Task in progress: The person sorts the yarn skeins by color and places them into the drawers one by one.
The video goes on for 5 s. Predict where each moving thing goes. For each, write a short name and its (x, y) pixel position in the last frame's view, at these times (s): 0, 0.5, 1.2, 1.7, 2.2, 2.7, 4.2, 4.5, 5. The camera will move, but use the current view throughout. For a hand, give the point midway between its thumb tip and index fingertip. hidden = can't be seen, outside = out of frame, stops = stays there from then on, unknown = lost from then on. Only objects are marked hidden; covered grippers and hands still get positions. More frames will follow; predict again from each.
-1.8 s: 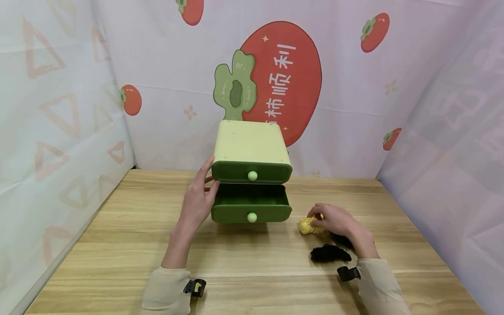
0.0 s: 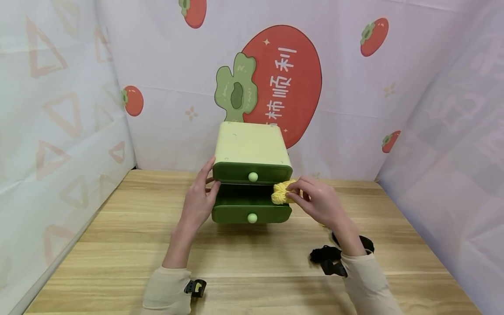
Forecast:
yellow yarn skein: (284, 192) (263, 194) (243, 196) (235, 203) stops
right hand: (288, 197) (267, 197) (247, 199) (246, 198) (259, 198) (273, 198) (311, 204) (317, 207) (325, 212)

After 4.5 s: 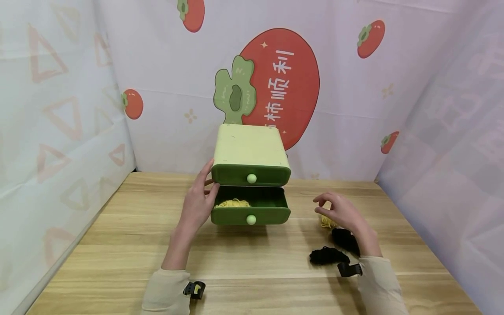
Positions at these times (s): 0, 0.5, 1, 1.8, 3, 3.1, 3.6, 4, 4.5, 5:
yellow yarn skein: (328, 220) (328, 220) (329, 213) (307, 195) (267, 196) (267, 196) (261, 204) stops
right hand: (316, 208) (324, 213) (327, 214) (307, 197) (264, 199) (264, 199) (262, 200) (257, 208) (249, 225) (251, 223)

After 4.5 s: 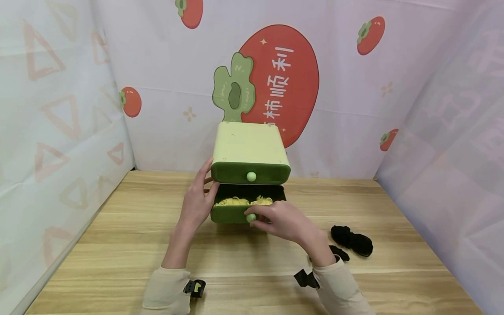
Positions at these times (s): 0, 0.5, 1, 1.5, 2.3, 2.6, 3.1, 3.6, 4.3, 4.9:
yellow yarn skein: (233, 202) (234, 202) (233, 194) (234, 188) hidden hidden hidden hidden hidden hidden
yellow yarn skein: (261, 201) (262, 201) (261, 193) (261, 188) hidden hidden hidden hidden hidden hidden
green middle drawer: (250, 209) (250, 209) (249, 201) (249, 197) (250, 193) stops
green bottom drawer: hidden hidden hidden (248, 210) (248, 210) (248, 210) (248, 210) (249, 210) (248, 213) (247, 224)
right hand: (249, 223) (251, 221) (250, 211) (249, 205) (250, 200) (250, 206) (250, 216) (249, 214) (246, 220) (246, 235)

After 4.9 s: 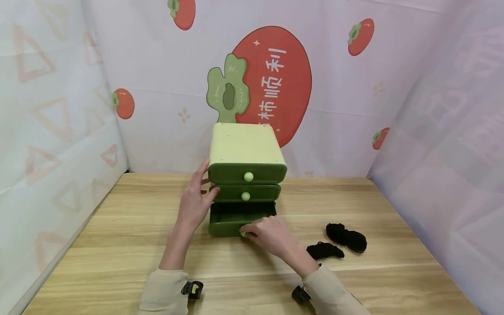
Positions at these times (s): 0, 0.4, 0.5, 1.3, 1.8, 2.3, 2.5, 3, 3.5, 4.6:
small black yarn skein: (325, 251) (325, 251) (325, 251) (325, 251) (325, 251) (325, 251) (322, 252) (318, 247) (304, 233) (255, 212)
right hand: (242, 235) (242, 239) (243, 240) (289, 233) (308, 237) (319, 252) (321, 257) (316, 251) (302, 237) (255, 216)

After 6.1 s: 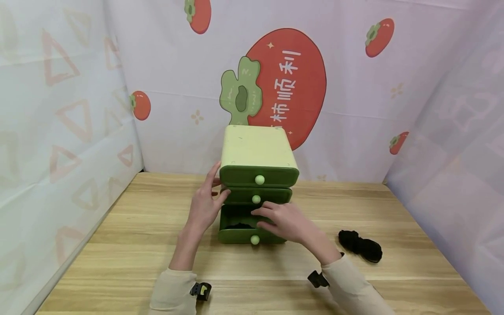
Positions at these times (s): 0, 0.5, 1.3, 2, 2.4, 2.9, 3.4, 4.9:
large black yarn skein: (360, 246) (360, 246) (360, 246) (359, 245) (350, 242) (335, 236) (316, 228) (261, 220)
right hand: (255, 223) (287, 221) (338, 234) (348, 243) (339, 238) (324, 233) (306, 226) (259, 226)

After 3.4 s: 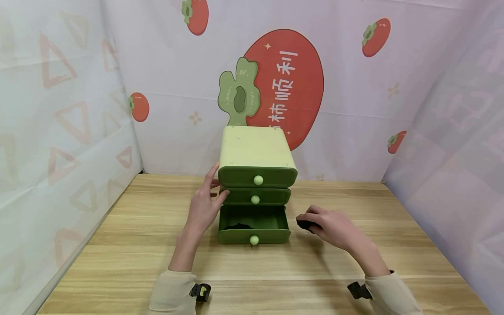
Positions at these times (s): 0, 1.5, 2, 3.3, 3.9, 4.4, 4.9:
large black yarn skein: (311, 227) (258, 220) hidden hidden hidden hidden hidden
green bottom drawer: (254, 230) (254, 230) (254, 230) (253, 229) (252, 222) (253, 216) (253, 213)
right hand: (305, 226) (257, 226) (257, 235) (250, 244) (250, 234) (251, 223) (251, 219)

